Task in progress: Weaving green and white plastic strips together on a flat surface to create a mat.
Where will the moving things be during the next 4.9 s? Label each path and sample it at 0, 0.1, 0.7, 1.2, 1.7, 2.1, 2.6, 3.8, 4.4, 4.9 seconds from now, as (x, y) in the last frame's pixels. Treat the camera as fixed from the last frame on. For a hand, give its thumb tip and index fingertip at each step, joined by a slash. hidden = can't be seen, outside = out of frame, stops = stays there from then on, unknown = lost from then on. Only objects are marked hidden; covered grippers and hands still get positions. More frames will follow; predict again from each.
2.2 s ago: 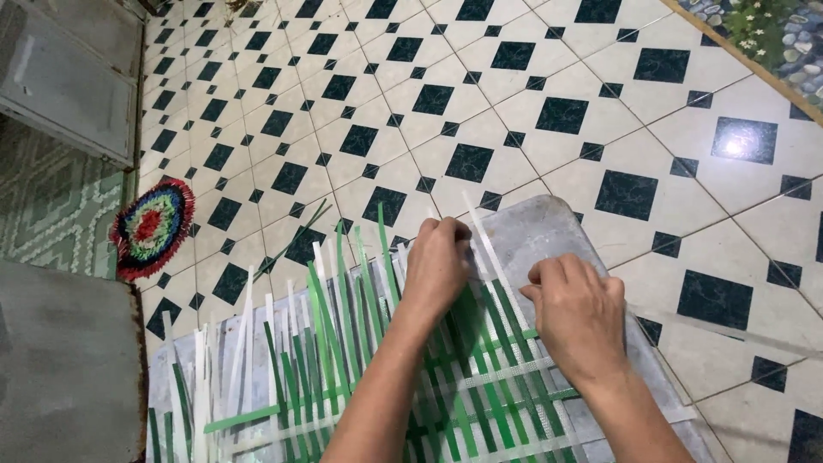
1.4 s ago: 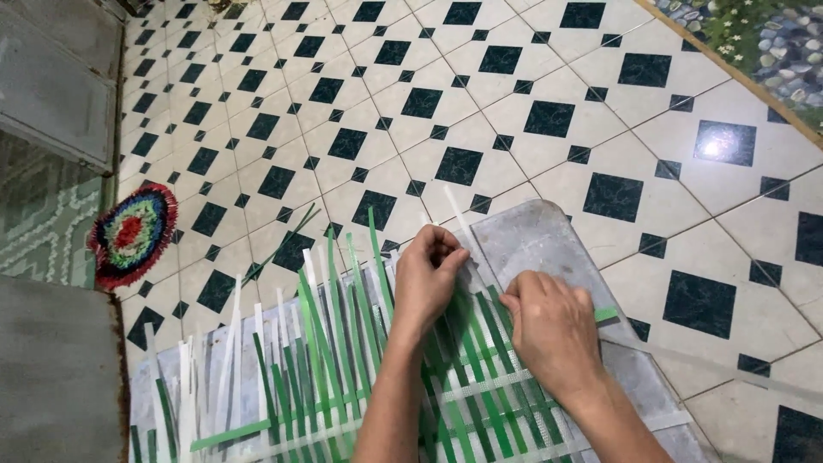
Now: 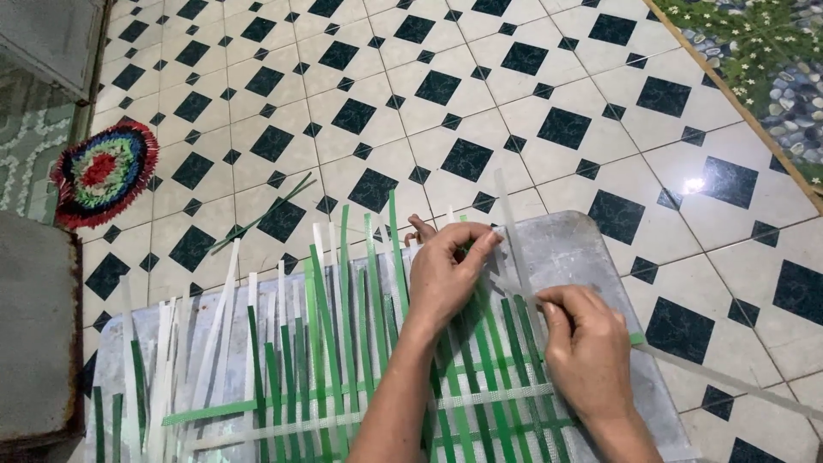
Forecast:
long translucent white plastic strip: (656, 352) (655, 354) (657, 356) (662, 361) (661, 358) (664, 351) (663, 346) (672, 364) (665, 364) (663, 346)
left hand: (493, 236)/(495, 238) (492, 235)/(497, 241) (487, 248)/(490, 261) (498, 249)/(502, 253) (504, 261)/(512, 252) (492, 251)/(508, 241) (492, 270)/(480, 251) (523, 287)/(521, 283) (504, 273)/(501, 270) (473, 248)/(473, 251)
right hand: (550, 308)/(536, 300) (551, 306)/(534, 290) (555, 303)/(549, 313) (556, 301)/(553, 302) (539, 305)/(539, 314) (510, 318)/(532, 324) (516, 313)/(530, 327) (505, 323)/(533, 323) (491, 327)/(527, 316) (496, 320)/(528, 335)

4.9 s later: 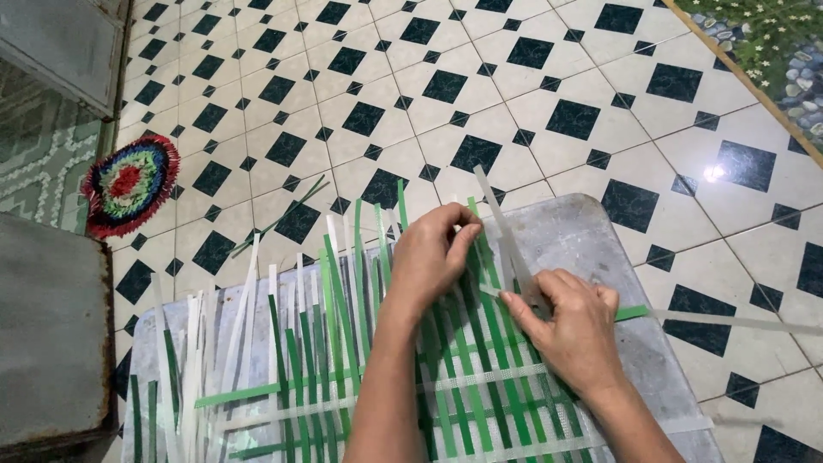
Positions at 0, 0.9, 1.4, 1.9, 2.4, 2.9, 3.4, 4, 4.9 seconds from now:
long translucent white plastic strip: (669, 315) (675, 320) (694, 329) (679, 314) (681, 294) (650, 284) (656, 244) (670, 238) (664, 242)
left hand: (479, 228)/(480, 231) (473, 241)/(471, 237) (482, 276)/(491, 274) (474, 290)/(492, 271) (478, 290)/(493, 279) (474, 316)/(471, 245) (469, 251)/(463, 240) (470, 228)/(462, 212) (466, 314)/(470, 308)
right hand: (505, 298)/(537, 312) (510, 298)/(534, 306) (512, 296)/(534, 303) (531, 297)/(530, 303) (557, 281)/(563, 256) (499, 318)/(494, 304) (489, 319)/(496, 312) (493, 317)/(496, 311) (500, 312)/(499, 311)

